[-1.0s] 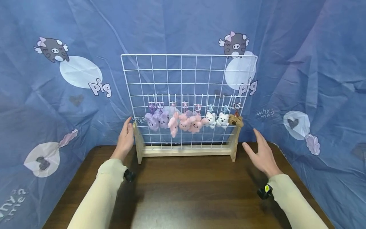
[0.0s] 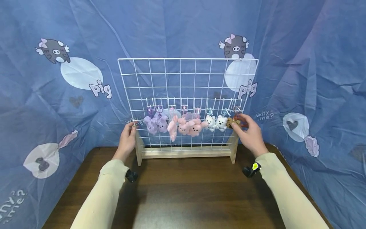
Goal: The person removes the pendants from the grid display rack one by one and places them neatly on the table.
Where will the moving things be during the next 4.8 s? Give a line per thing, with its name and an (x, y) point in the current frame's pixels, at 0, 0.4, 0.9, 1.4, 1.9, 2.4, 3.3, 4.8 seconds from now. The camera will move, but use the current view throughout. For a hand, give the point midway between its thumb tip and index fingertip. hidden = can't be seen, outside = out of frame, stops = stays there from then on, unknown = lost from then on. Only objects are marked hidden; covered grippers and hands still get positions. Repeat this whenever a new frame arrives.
brown capybara plush pendant: (234, 122) (234, 123) (232, 125) (232, 127) (235, 127) (230, 136) (222, 157) (217, 178)
right hand: (231, 118) (229, 119) (228, 120) (229, 122) (232, 120) (228, 131) (220, 152) (214, 171)

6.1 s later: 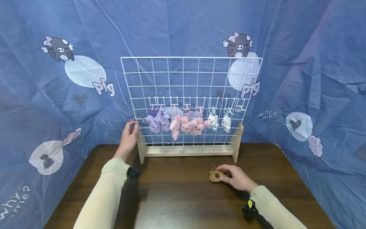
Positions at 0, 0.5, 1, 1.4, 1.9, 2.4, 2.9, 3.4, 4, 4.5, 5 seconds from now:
white bear plush pendant: (226, 123) (226, 123) (226, 123) (226, 123) (226, 123) (224, 122) (224, 123) (225, 125) (228, 129) stops
right hand: (214, 170) (215, 172) (221, 153) (228, 132) (225, 124) (222, 121) (221, 121) (221, 122) (224, 126) stops

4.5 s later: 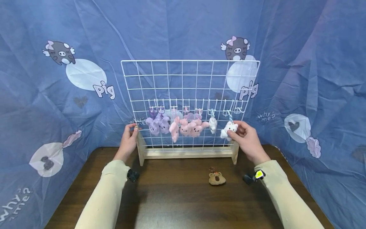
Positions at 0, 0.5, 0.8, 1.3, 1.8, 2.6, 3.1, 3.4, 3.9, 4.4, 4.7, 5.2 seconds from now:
white bear plush pendant: (229, 130) (227, 132) (224, 136) (213, 144) (202, 154) (197, 168) (197, 173) (196, 175) stops
right hand: (225, 126) (223, 128) (220, 132) (211, 140) (201, 149) (196, 161) (195, 166) (195, 167) (193, 168) (196, 161) (201, 156) (206, 147)

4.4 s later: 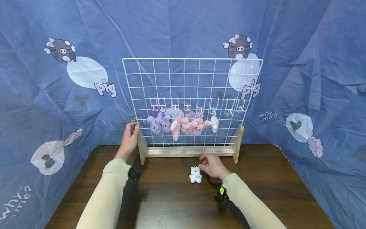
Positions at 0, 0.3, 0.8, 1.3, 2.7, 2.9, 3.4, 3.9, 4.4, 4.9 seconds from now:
right hand: (197, 160) (202, 155) (207, 146) (211, 134) (209, 120) (208, 121) (208, 122) (209, 123) stops

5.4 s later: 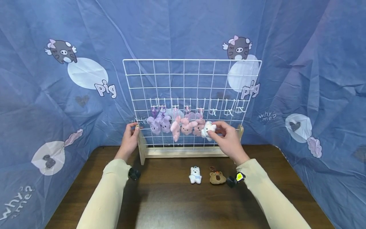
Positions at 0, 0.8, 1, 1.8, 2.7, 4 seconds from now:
white bear plush pendant: (208, 130) (194, 144) (191, 149) (181, 161) (176, 171) (175, 173)
right hand: (206, 128) (192, 141) (189, 145) (179, 156) (174, 165) (178, 160)

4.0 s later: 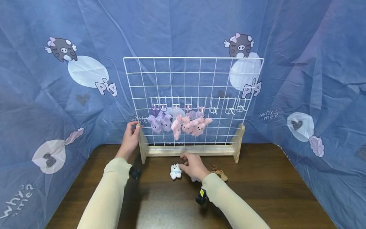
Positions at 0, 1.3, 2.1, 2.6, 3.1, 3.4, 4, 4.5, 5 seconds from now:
pink bunny plush pendant: (198, 127) (198, 127) (196, 127) (196, 127) (198, 132) (200, 135) (198, 138) (197, 140) (185, 146)
right hand: (179, 158) (204, 120) (198, 116) (198, 116) (199, 117) (200, 118) (201, 121) (199, 123) (188, 129)

